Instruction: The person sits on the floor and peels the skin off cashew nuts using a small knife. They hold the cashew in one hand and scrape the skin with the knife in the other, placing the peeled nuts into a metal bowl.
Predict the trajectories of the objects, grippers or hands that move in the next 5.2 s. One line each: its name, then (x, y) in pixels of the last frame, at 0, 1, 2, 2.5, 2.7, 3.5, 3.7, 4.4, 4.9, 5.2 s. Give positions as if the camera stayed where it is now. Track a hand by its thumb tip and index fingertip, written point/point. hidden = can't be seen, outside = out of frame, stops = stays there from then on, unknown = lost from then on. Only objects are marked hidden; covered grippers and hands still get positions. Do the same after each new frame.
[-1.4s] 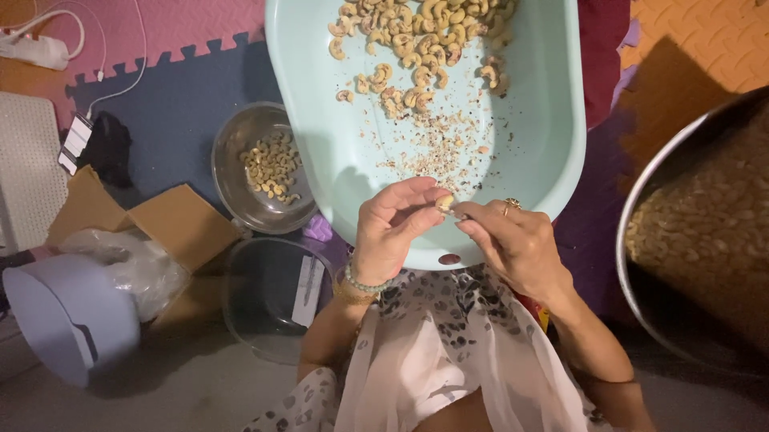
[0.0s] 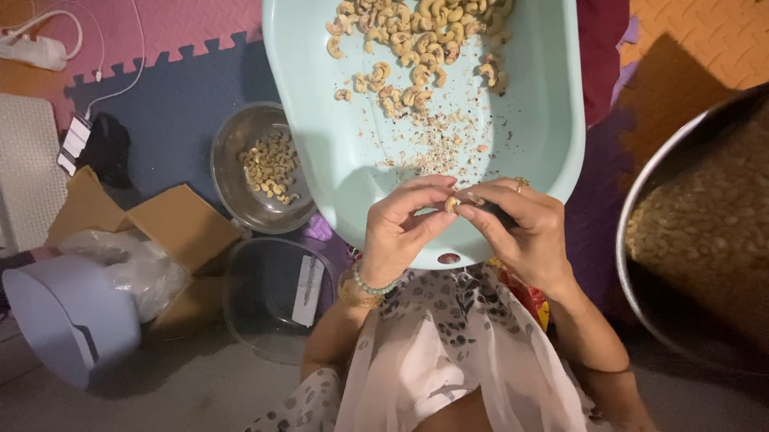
small black-handled knife: (473, 203) (456, 212) (456, 212) (464, 206) (462, 210) (453, 215) (450, 218) (473, 192) (454, 177) (489, 204)
cashew nut: (452, 204) (438, 200) (441, 199) (443, 204) (441, 198) (441, 202) (438, 204) (433, 191) (424, 192) (312, 171)
left hand: (451, 213)/(448, 191) (431, 207)/(427, 191) (434, 206)/(430, 194) (439, 209)/(435, 196) (433, 208)/(429, 193) (434, 211)/(429, 198) (432, 213)/(427, 200) (423, 201)/(421, 186) (415, 202)/(414, 185) (310, 173)/(310, 165)
right hand: (462, 207)/(460, 196) (454, 219)/(449, 201) (456, 217)/(450, 205) (463, 208)/(459, 199) (460, 217)/(456, 205) (455, 217)/(450, 202) (452, 219)/(449, 205) (456, 208)/(455, 186) (438, 192)/(438, 176) (471, 184)/(459, 171)

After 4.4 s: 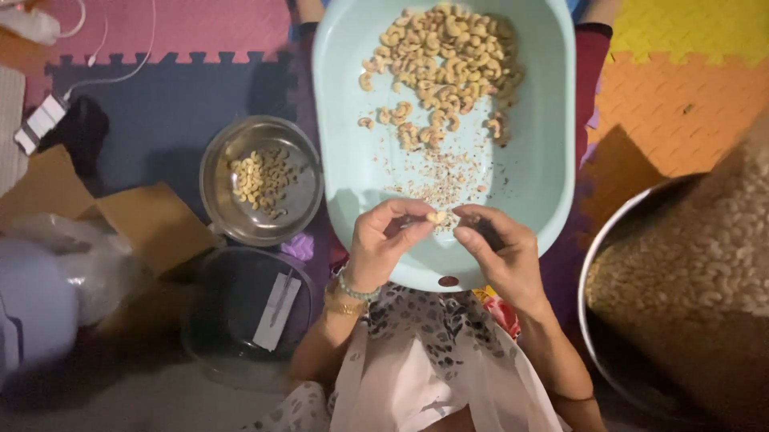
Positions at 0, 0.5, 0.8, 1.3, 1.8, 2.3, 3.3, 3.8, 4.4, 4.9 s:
small black-handled knife: (473, 222) (457, 207) (483, 234) (493, 235) (491, 236) (487, 197) (484, 193) (484, 200) (474, 222) (458, 232)
cashew nut: (437, 217) (430, 217) (326, 185) hidden hidden hidden hidden hidden hidden hidden
cashew nut: hidden hidden hidden hidden hidden (437, 153) (445, 192) (439, 198) (429, 213) (434, 225)
left hand: (429, 225)/(427, 212) (422, 225)/(423, 210) (324, 187)/(325, 179) (312, 142)/(308, 133) (416, 99)/(418, 100) (428, 155)/(435, 149) (437, 202)/(445, 176) (440, 210)/(443, 182) (423, 212)/(438, 187) (428, 227)/(443, 204)
right hand: (458, 234)/(458, 215) (442, 219)/(441, 205) (470, 215)/(459, 203) (485, 204)/(468, 195) (481, 207)/(464, 193) (459, 178)/(460, 156) (449, 190)/(454, 192) (446, 192)/(449, 194) (468, 238)/(459, 214) (456, 242)/(443, 225)

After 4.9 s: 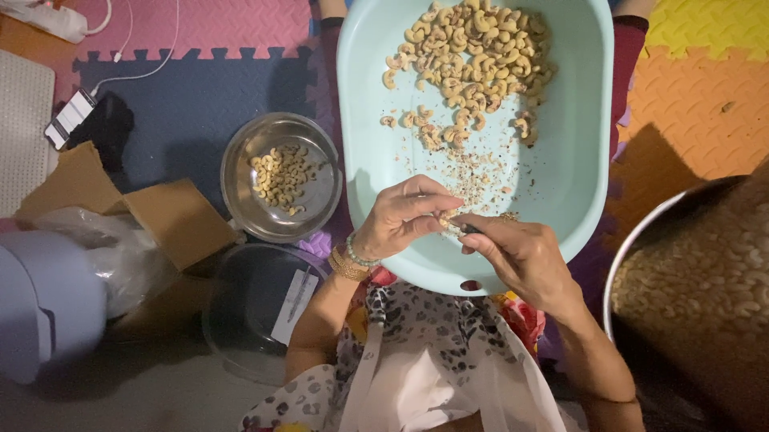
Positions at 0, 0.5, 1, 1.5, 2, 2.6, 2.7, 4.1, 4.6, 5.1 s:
small black-handled knife: (472, 229) (470, 229) (477, 221) (469, 228) (491, 228) (474, 224) (474, 226) (476, 225) (491, 202) (477, 219)
right hand: (470, 240)/(457, 222) (471, 237)/(460, 223) (477, 228)/(464, 215) (472, 237)/(462, 225) (474, 222)/(467, 209) (478, 233)/(469, 228) (479, 232)/(472, 235) (479, 230)/(470, 218) (491, 201)/(486, 188) (479, 226)/(471, 213)

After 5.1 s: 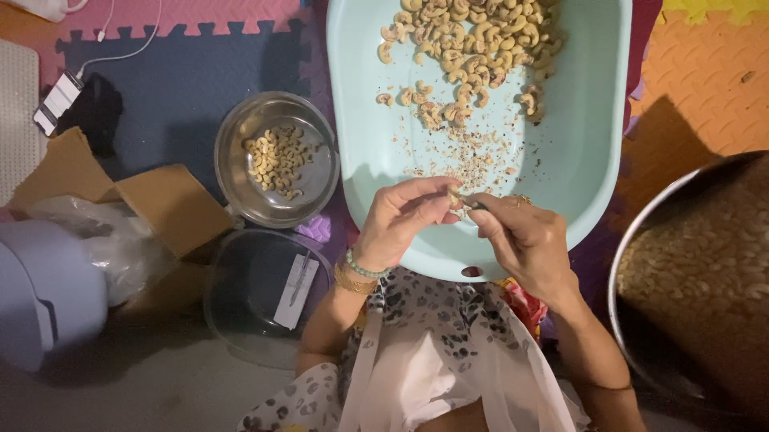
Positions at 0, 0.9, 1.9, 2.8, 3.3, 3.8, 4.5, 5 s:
small black-handled knife: (476, 205) (476, 215) (460, 203) (464, 206) (455, 203) (450, 192) (470, 210) (459, 193)
cashew nut: (454, 198) (448, 195) (439, 188) (431, 177) (437, 182) (428, 178) (432, 196) (437, 210)
left hand: (444, 201)/(453, 181) (444, 207)/(455, 178) (429, 200)/(441, 177) (423, 191)/(428, 161) (432, 195)/(431, 168) (427, 196)/(422, 169) (423, 213)/(423, 184) (437, 221)/(435, 192)
right hand: (478, 213)/(469, 199) (476, 223)/(468, 210) (456, 206)/(450, 192) (452, 203)/(447, 191) (451, 209)/(447, 195) (447, 203)/(440, 189) (446, 212)/(443, 201) (448, 204)/(448, 218)

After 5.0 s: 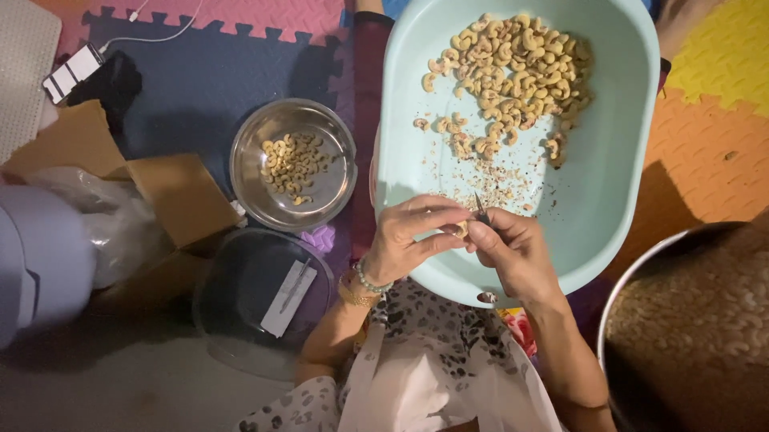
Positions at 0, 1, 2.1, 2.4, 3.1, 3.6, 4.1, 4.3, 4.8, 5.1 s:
small black-handled knife: (483, 216) (487, 224) (500, 243) (485, 237) (494, 234) (497, 229) (493, 241) (494, 241) (494, 236) (492, 230)
cashew nut: (463, 229) (464, 231) (462, 228) (461, 223) (474, 225) (470, 229) (464, 216) stops
left hand: (463, 240)/(467, 212) (454, 239)/(464, 215) (454, 237)/(458, 212) (454, 232)/(456, 210) (464, 231)/(462, 219) (460, 233)/(464, 220) (454, 224)/(456, 208) stops
right hand: (472, 225)/(469, 238) (472, 234)/(469, 246) (478, 235)/(473, 225) (482, 239)/(475, 229) (480, 236)/(475, 223) (482, 230)/(482, 221) (482, 239)/(474, 228) (482, 237)/(475, 228) (480, 230)/(476, 217) (490, 229)/(480, 224)

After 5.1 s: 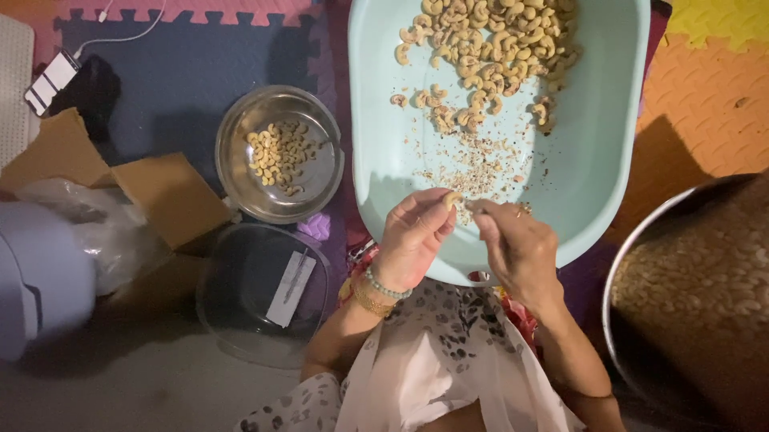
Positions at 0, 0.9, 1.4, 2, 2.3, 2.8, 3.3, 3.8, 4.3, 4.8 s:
small black-handled knife: (481, 212) (481, 221) (486, 222) (520, 190) (510, 189) (508, 190) (508, 172) (523, 186) (518, 199) (481, 202)
cashew nut: (451, 199) (451, 198) (447, 196) (332, 177) hidden hidden hidden hidden hidden hidden
cashew nut: (400, 54) (400, 54) (400, 54) (400, 54) (400, 54) (430, 86) (460, 118) (487, 168) (475, 174) (476, 185)
left hand: (445, 205)/(447, 189) (447, 208)/(444, 193) (445, 206)/(442, 192) (329, 188)/(328, 172) (336, 143)/(334, 129) (417, 30)/(417, 24) (459, 122)/(458, 113) (470, 179)/(473, 166) (453, 184)/(460, 169) (457, 197)/(456, 181)
right hand: (478, 213)/(469, 207) (465, 214)/(461, 205) (469, 201)/(466, 191) (519, 193)/(506, 185) (508, 193)/(500, 182) (501, 198)/(497, 186) (498, 182)/(494, 164) (493, 177)/(496, 170) (518, 206)/(498, 191) (477, 206)/(471, 201)

